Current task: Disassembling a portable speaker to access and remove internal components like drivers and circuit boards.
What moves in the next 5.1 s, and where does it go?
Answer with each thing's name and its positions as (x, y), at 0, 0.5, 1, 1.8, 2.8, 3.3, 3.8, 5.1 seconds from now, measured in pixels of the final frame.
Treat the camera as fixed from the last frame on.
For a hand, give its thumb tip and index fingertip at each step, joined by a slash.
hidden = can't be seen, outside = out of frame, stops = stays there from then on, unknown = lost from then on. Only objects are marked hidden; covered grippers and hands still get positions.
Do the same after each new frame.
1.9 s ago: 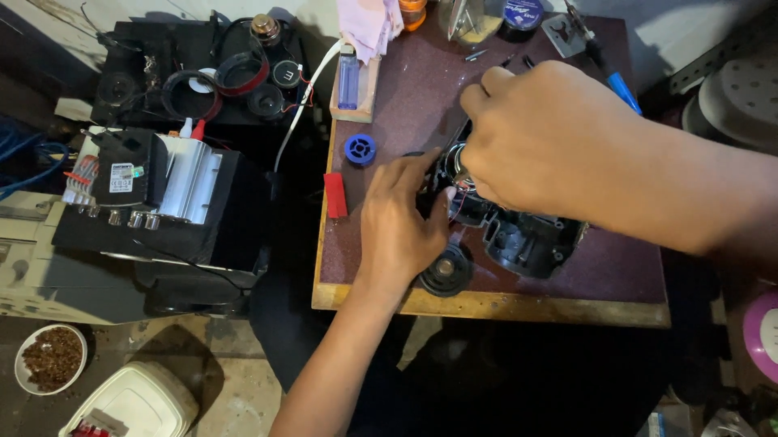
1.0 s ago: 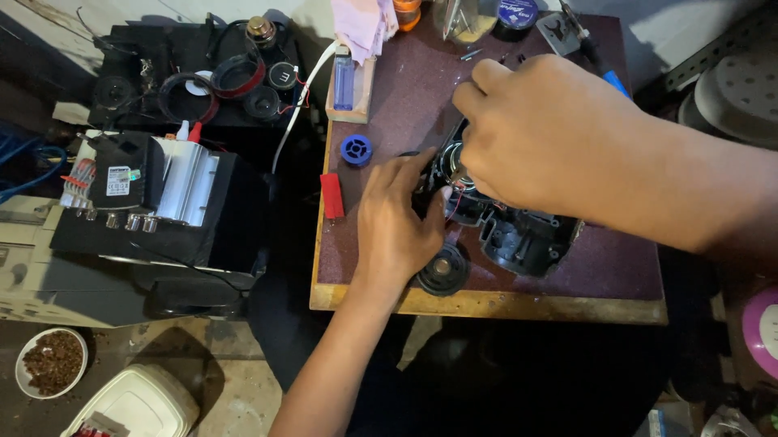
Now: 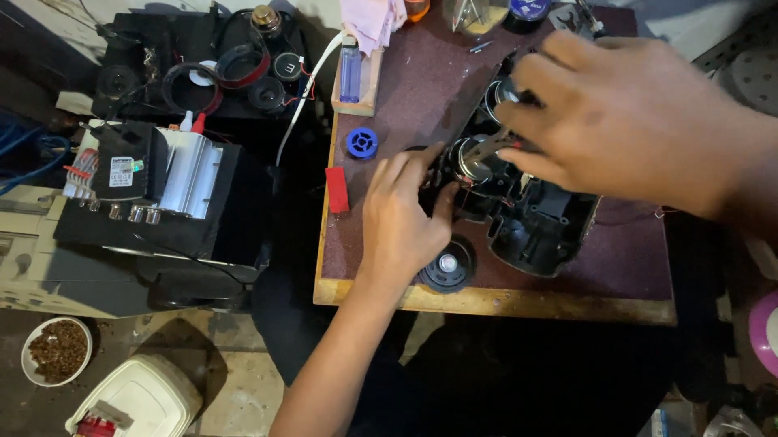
black-handled wire cutters: (496, 142) (689, 146) (611, 252) (601, 242) stops
thin red speaker wire: hidden hidden hidden (471, 201) (464, 207) (460, 208) (464, 202) (448, 207)
left hand: (449, 185)/(439, 145) (453, 182)/(442, 144) (466, 179)/(454, 142) (457, 176)/(458, 168) (454, 176)/(452, 178) (458, 181)/(453, 179) (454, 180)/(455, 174) (425, 216)/(430, 217)
right hand: (507, 166)/(520, 111) (702, 174)/(716, 152) (605, 268)/(628, 241) (597, 264)/(619, 233) (596, 261)/(618, 232) (598, 261)/(619, 232) (597, 262)/(618, 232) (603, 264)/(622, 237)

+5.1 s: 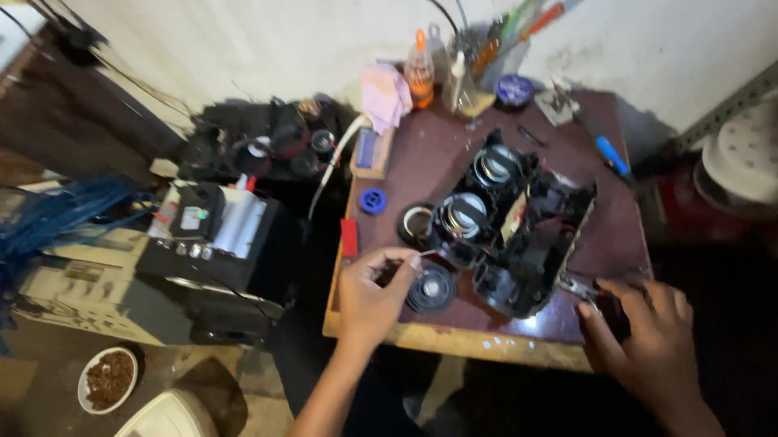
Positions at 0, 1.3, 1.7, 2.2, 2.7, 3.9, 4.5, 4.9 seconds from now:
purple lighter: (366, 148) (366, 148) (360, 143) (484, 215) (466, 317) (461, 302) (501, 277) (456, 287)
thin red speaker wire: (433, 251) (408, 237) (413, 239) (441, 253) (441, 263) (439, 263) (441, 264) (434, 262)
left hand: (413, 258)/(417, 259) (400, 246)/(402, 249) (404, 246)/(405, 247) (426, 257)/(429, 256) (427, 263)/(433, 261) stops
right hand: (586, 311)/(602, 286) (356, 156)/(367, 148) (359, 161)/(374, 141) (469, 238)/(476, 164) (457, 300)/(446, 281) (456, 284)/(458, 278) (479, 287)/(492, 251) (444, 270)/(434, 261)

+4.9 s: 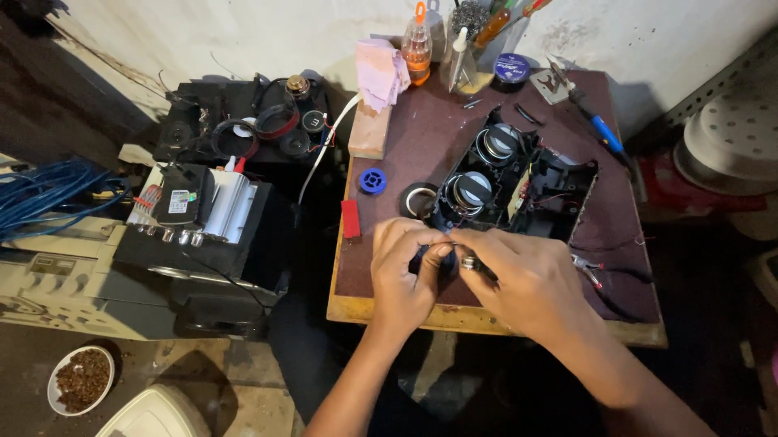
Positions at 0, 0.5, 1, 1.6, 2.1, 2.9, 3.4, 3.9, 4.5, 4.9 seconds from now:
purple lighter: (477, 265) (598, 192) (724, 233) (470, 266) (566, 211) (487, 263) (483, 262) (504, 245) (498, 237) (483, 264)
left hand: (448, 240)/(447, 242) (432, 238)/(438, 242) (440, 240)/(446, 242) (443, 239)/(443, 244) (433, 240)/(437, 248) (430, 235)/(434, 240) (431, 235)/(433, 241) (435, 238)/(436, 247) stops
right hand: (464, 248)/(454, 239) (586, 184)/(570, 165) (685, 210)/(693, 219) (460, 245)/(458, 246) (546, 195)/(529, 195) (476, 250)/(472, 227) (471, 244)/(466, 223) (465, 236)/(454, 220) (487, 212)/(498, 224) (456, 248)/(448, 232)

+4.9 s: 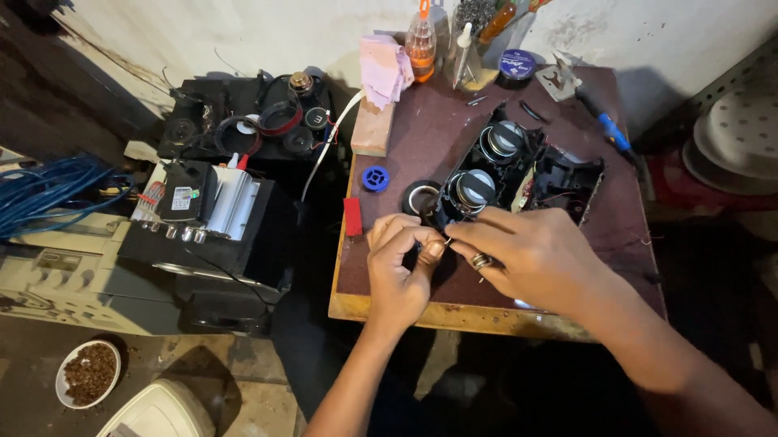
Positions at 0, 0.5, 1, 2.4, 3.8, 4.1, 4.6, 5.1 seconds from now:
purple lighter: (485, 262) (520, 262) (506, 259) (491, 219) (489, 229) (623, 207) (585, 295) (577, 290)
thin red speaker wire: (450, 240) (456, 240) (465, 242) (457, 239) (452, 247) (453, 225) stops
left hand: (440, 240)/(439, 249) (445, 243)/(446, 251) (458, 245)/(456, 245) (454, 243)/(455, 242) (454, 248)/(457, 252) (435, 230)/(439, 227) (436, 236)/(441, 223) (433, 253)/(433, 252)
right hand: (458, 245)/(449, 230) (488, 246)/(475, 226) (478, 237)/(477, 244) (465, 237)/(471, 261) (468, 231)/(481, 249) (570, 198)/(588, 224) (571, 304)/(562, 285) (559, 300)/(561, 271)

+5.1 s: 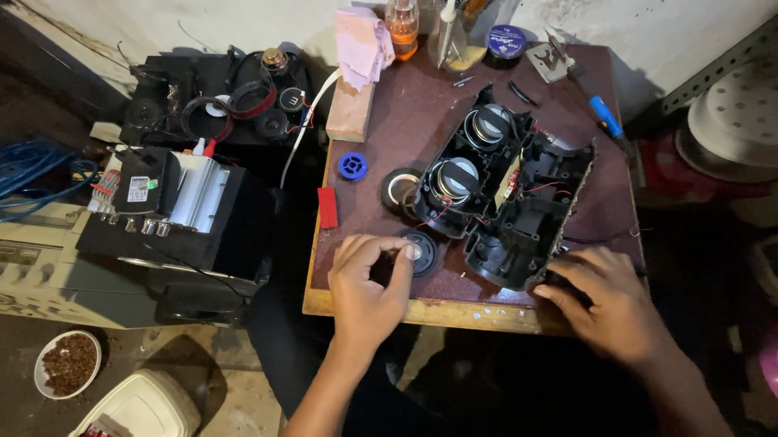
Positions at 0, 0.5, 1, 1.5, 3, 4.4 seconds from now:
opened black speaker housing: (506, 187) (506, 187) (506, 187) (513, 187) (506, 182) (537, 107)
left hand: (409, 249)/(410, 249) (399, 248)/(405, 251) (406, 248)/(401, 240) (409, 239)/(399, 216) (487, 107)/(467, 128) (430, 85)/(445, 84)
right hand: (543, 295)/(546, 266) (591, 235)/(590, 225) (558, 160)/(576, 130) (575, 168)/(592, 136) (581, 134)/(577, 131) (659, 87)/(700, 42)

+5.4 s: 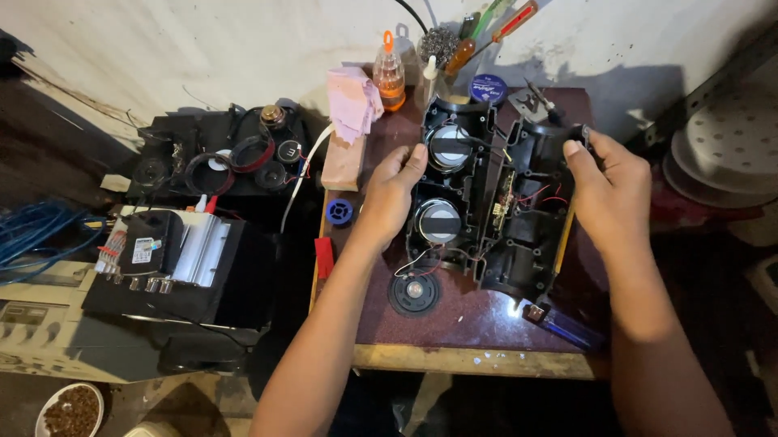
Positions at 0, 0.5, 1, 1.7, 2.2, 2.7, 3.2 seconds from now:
opened black speaker housing: (496, 200) (495, 201) (490, 209) (493, 192) (496, 185) stops
left hand: (422, 147)/(430, 164) (431, 150)/(427, 173) (437, 153)/(429, 158) (428, 146)/(422, 171) (424, 145)/(417, 172) (413, 143)/(429, 156) (411, 142)/(414, 172)
right hand: (573, 146)/(566, 159) (569, 147)/(560, 136) (560, 153)/(551, 154) (577, 144)/(572, 124) (581, 142)/(579, 119) (583, 142)/(585, 115) (592, 143)/(600, 111)

